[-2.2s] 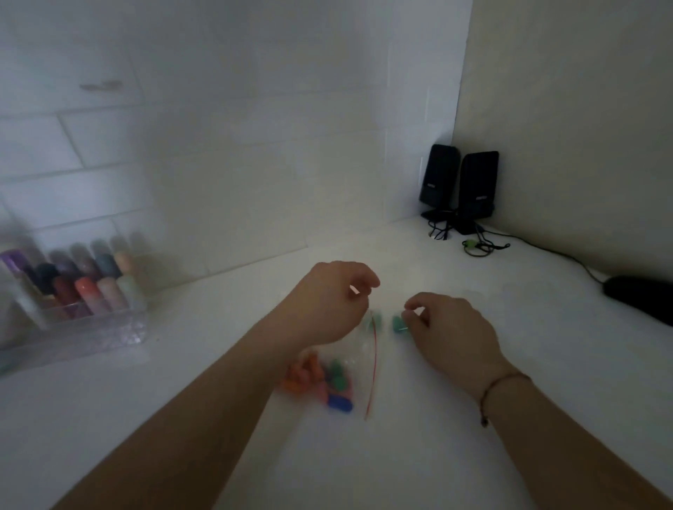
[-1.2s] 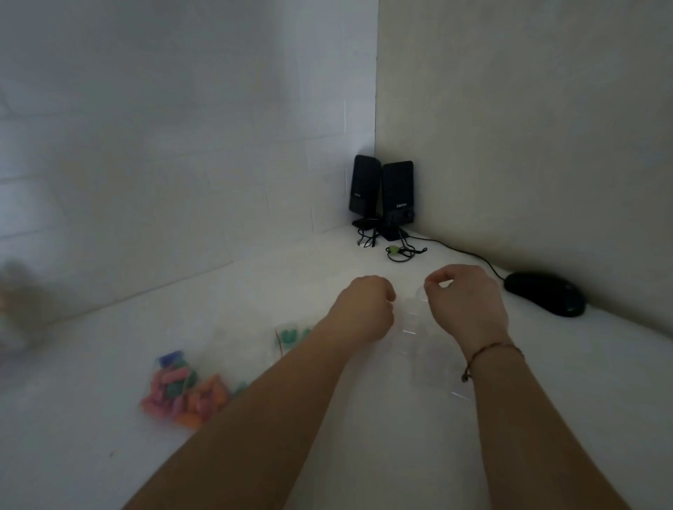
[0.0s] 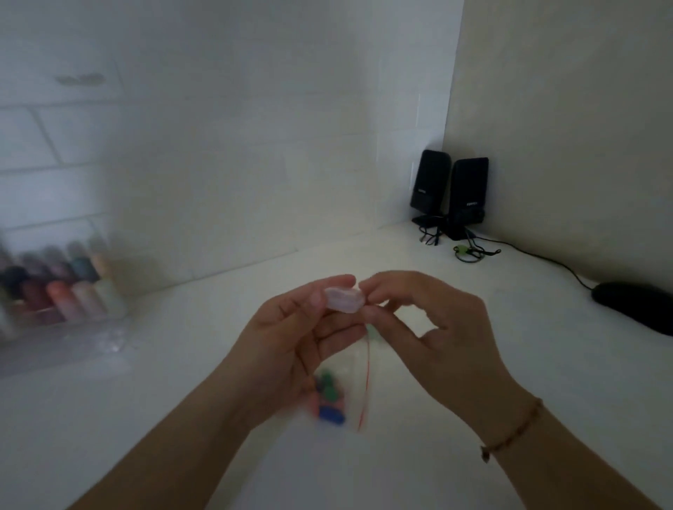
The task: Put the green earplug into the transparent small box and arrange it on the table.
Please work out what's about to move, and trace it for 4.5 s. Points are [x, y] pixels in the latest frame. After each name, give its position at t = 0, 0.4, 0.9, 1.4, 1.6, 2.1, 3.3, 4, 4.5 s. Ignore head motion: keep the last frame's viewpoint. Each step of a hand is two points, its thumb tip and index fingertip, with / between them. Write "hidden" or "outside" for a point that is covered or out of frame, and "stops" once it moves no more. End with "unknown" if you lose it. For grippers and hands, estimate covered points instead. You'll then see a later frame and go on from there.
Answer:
small transparent hinged box: [344, 300] [339, 306] [344, 311] [294, 290] [279, 287] [293, 291] [331, 329] [333, 330] [304, 306]
green foam earplug: hidden hidden hidden hidden hidden hidden [327, 338] [328, 335] [301, 310]
zip bag of colorful earplugs: [331, 389] [331, 389] [331, 389] [331, 389] [331, 389] [292, 378] [315, 400] [315, 400] [312, 387]
left hand: [329, 290]/[357, 287] [321, 298]/[359, 294] [323, 300]/[361, 297] [281, 286]/[317, 276] [269, 283]/[296, 274] [275, 283]/[306, 275] [318, 298]/[358, 312] [314, 296]/[357, 315] [280, 274]/[325, 292]
right hand: [366, 304]/[370, 293] [364, 306]/[364, 311] [365, 308]/[366, 308] [380, 315]/[385, 332] [350, 390]/[340, 373] [336, 381]/[332, 377] [337, 343]/[330, 341] [353, 324]/[350, 314] [333, 366]/[325, 360]

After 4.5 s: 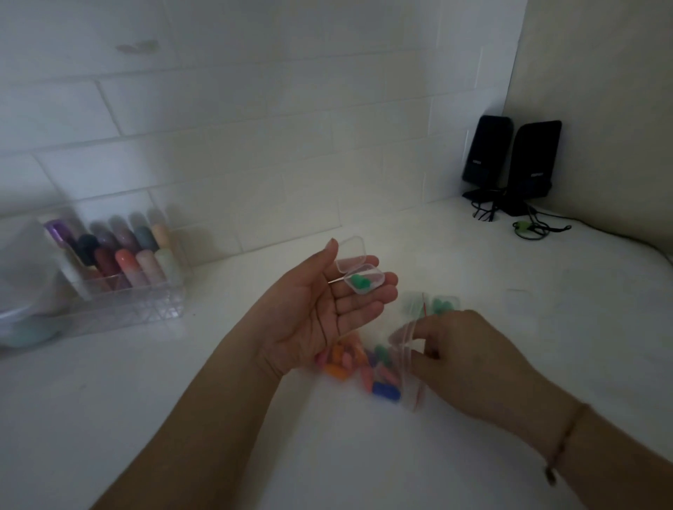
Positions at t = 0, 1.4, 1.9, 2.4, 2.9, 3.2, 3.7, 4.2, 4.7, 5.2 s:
small transparent hinged box: [363, 278] [395, 305] [406, 315] [405, 309] [493, 291] [486, 304] [475, 313] stops
small transparent hinged box: hidden hidden hidden hidden hidden hidden hidden hidden [500, 246] [453, 270]
green foam earplug: [360, 282] [392, 311] [399, 321] [399, 313] [491, 293] [483, 306] [470, 313] stops
green foam earplug: [383, 355] [402, 302] [414, 317] [410, 302] [497, 288] [490, 298] [479, 313] stops
zip bag of colorful earplugs: [367, 361] [387, 372] stops
clear plastic bag of empty boxes: [599, 307] [599, 307] [599, 307] [599, 307] [597, 319] [596, 324] [594, 331] [601, 348] [610, 343] [596, 324]
left hand: [339, 243]/[383, 264] [382, 267]/[422, 288] [396, 289]/[429, 308] [406, 340]/[414, 270] [452, 286]/[451, 251] [456, 299]/[460, 267] [485, 273]/[489, 257] [531, 286]/[529, 276] [510, 246]/[501, 217] [473, 289]/[459, 255]
right hand: [391, 341]/[381, 334] [413, 301]/[394, 279] [393, 342]/[423, 333] [405, 300]/[400, 287] [488, 287]/[489, 271] [482, 290]/[481, 278] [579, 222]/[570, 235] [574, 281]/[565, 274] [516, 296]/[528, 263] [525, 290]/[538, 262]

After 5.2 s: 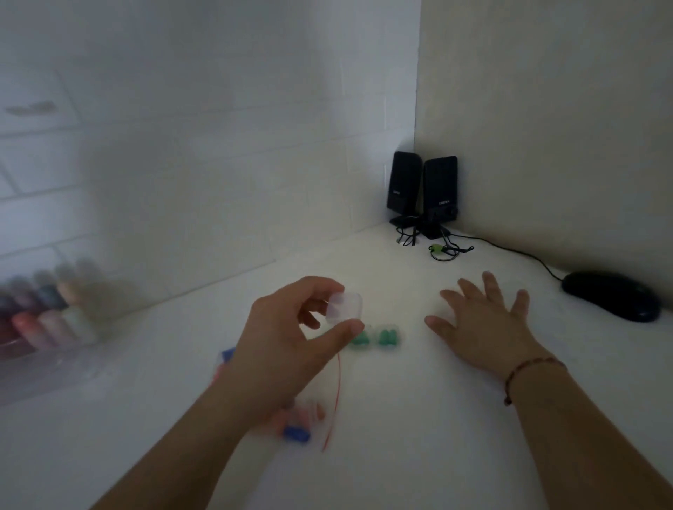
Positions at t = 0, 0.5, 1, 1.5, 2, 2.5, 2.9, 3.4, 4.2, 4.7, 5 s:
small transparent hinged box: [344, 308] [312, 316] [310, 322] [313, 315] [311, 316] [311, 321] [297, 335] [191, 319] [237, 329] stops
zip bag of colorful earplugs: [298, 412] [298, 412] [298, 412] [298, 412] [298, 412] [298, 412] [298, 412] [298, 412] [282, 386] stops
left hand: [361, 324]/[349, 293] [308, 310]/[312, 309] [296, 309]/[323, 309] [291, 308]/[327, 304] [294, 310]/[330, 307] [301, 313]/[332, 313] [283, 343]/[316, 316] [194, 308]/[207, 308] [262, 368]/[259, 313] [266, 369]/[264, 312] [259, 372]/[260, 312]
right hand: [430, 311]/[442, 283] [315, 317]/[306, 299] [304, 330]/[311, 293] [314, 326]/[311, 287] [326, 318]/[314, 290] [327, 319]/[321, 307] [348, 290]/[344, 294] [306, 398]/[284, 378] [281, 384]/[285, 351] [290, 385]/[293, 363] [298, 394]/[289, 376]

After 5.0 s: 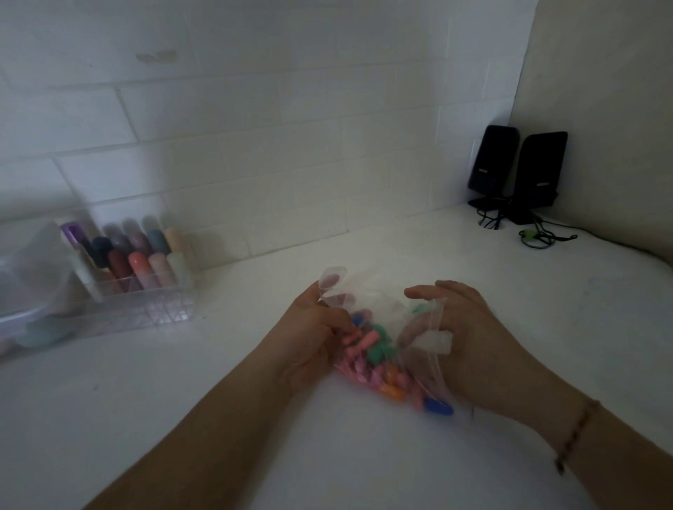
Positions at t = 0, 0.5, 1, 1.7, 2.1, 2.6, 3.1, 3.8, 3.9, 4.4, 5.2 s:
small transparent hinged box: [336, 291] [336, 267] [393, 293] [389, 302] [385, 301] [377, 297] [322, 278] [330, 280] [330, 279] [383, 304] [387, 308]
green foam earplug: hidden [437, 286] [395, 303] [382, 312] [386, 309] [374, 303] [320, 283] [324, 286] [324, 286] [381, 310] [382, 316]
green foam earplug: hidden hidden hidden hidden hidden hidden hidden [416, 332] [454, 321] [392, 308] [391, 310]
zip bag of colorful earplugs: [387, 352] [410, 380] [410, 380] [410, 380] [410, 380] [410, 380] [399, 365] [398, 358] [426, 369] stops
left hand: [354, 334]/[354, 277] [332, 246]/[349, 244] [372, 266]/[413, 279] [362, 270]/[414, 289] [356, 269]/[408, 290] [349, 260]/[406, 281] [294, 251]/[347, 257] [303, 252]/[354, 258] [304, 249]/[356, 257] [361, 266]/[414, 290] [365, 273]/[421, 291]
right hand: [399, 360]/[394, 341] [438, 291]/[447, 290] [394, 310]/[395, 302] [398, 323]/[388, 315] [401, 321]/[392, 303] [418, 304]/[412, 281] [414, 352]/[412, 360] [419, 334]/[429, 341] [455, 331]/[463, 332] [393, 320]/[395, 312] [405, 315]/[400, 312]

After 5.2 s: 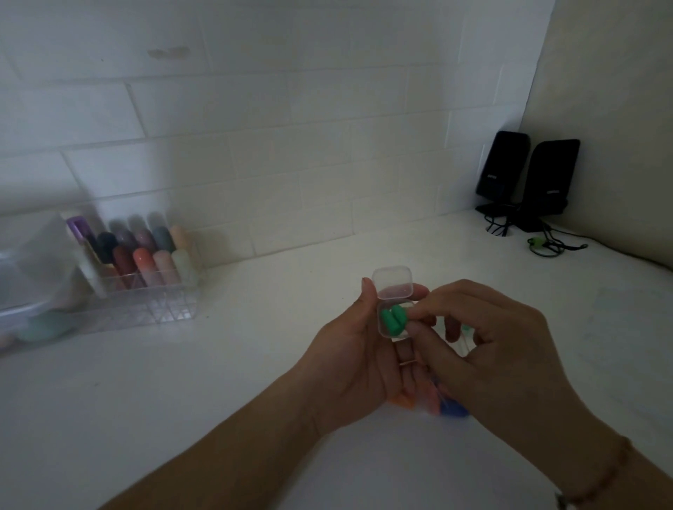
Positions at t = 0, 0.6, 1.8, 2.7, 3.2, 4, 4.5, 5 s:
small transparent hinged box: [395, 314] [409, 322] [483, 297] [509, 320] [519, 329] stops
small transparent hinged box: hidden hidden hidden hidden [604, 273] [444, 291] [439, 287] [444, 290]
green foam earplug: [389, 322] [403, 333] [478, 300] hidden hidden [523, 330] stops
green foam earplug: [400, 317] [417, 331] [489, 298] hidden hidden [532, 330] stops
clear plastic bag of empty boxes: [629, 331] hidden [634, 340] outside [646, 331] stops
left hand: [373, 277]/[430, 298] [400, 308]/[442, 306] [497, 311]/[490, 269] [614, 351]/[613, 317] [616, 278]/[606, 256] [433, 269]/[454, 268] [428, 279]/[451, 287] [432, 280]/[462, 291]
right hand: [414, 323]/[409, 319] [412, 351]/[408, 275] [584, 215]/[569, 238] outside [608, 248]/[607, 233] [454, 307]/[458, 264] [463, 293]/[457, 275] [471, 291]/[470, 300]

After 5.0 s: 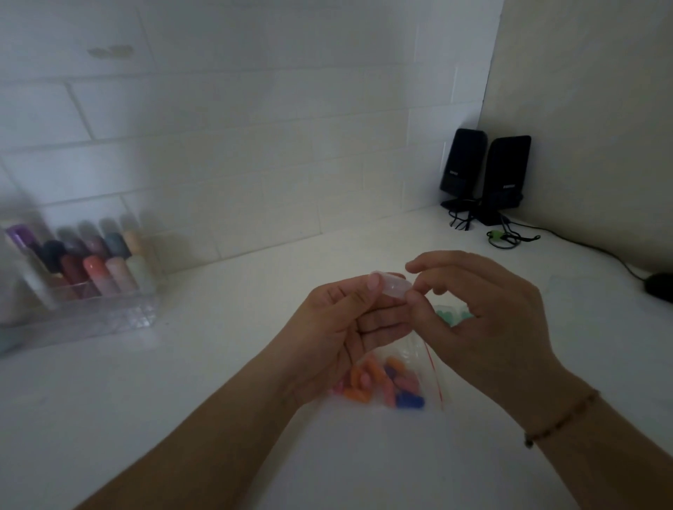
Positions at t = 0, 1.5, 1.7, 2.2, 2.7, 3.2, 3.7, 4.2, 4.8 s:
small transparent hinged box: [392, 285] [306, 304] [308, 299] [306, 299] [289, 277] [350, 305] [352, 311] [275, 284] [299, 301]
green foam earplug: hidden hidden hidden hidden [412, 292] [359, 308] [350, 320] [277, 287] [301, 306]
zip bag of colorful earplugs: [381, 375] [356, 360] [356, 361] [352, 367] [359, 387] [359, 387] [359, 387] [359, 387] [345, 360]
left hand: [379, 275]/[411, 285] [333, 346]/[317, 271] [326, 343]/[317, 266] [320, 343]/[316, 267] [287, 258]/[307, 261] [332, 273]/[378, 294] [330, 274]/[381, 294] [261, 248]/[295, 267] [324, 333]/[318, 289]
right hand: [416, 284]/[416, 293] [369, 351]/[357, 356] [362, 352]/[369, 386] [367, 360]/[372, 357] [413, 313]/[394, 295] [349, 320]/[360, 301] [340, 330]/[347, 304] [393, 345]/[386, 351] [365, 353]/[337, 349]

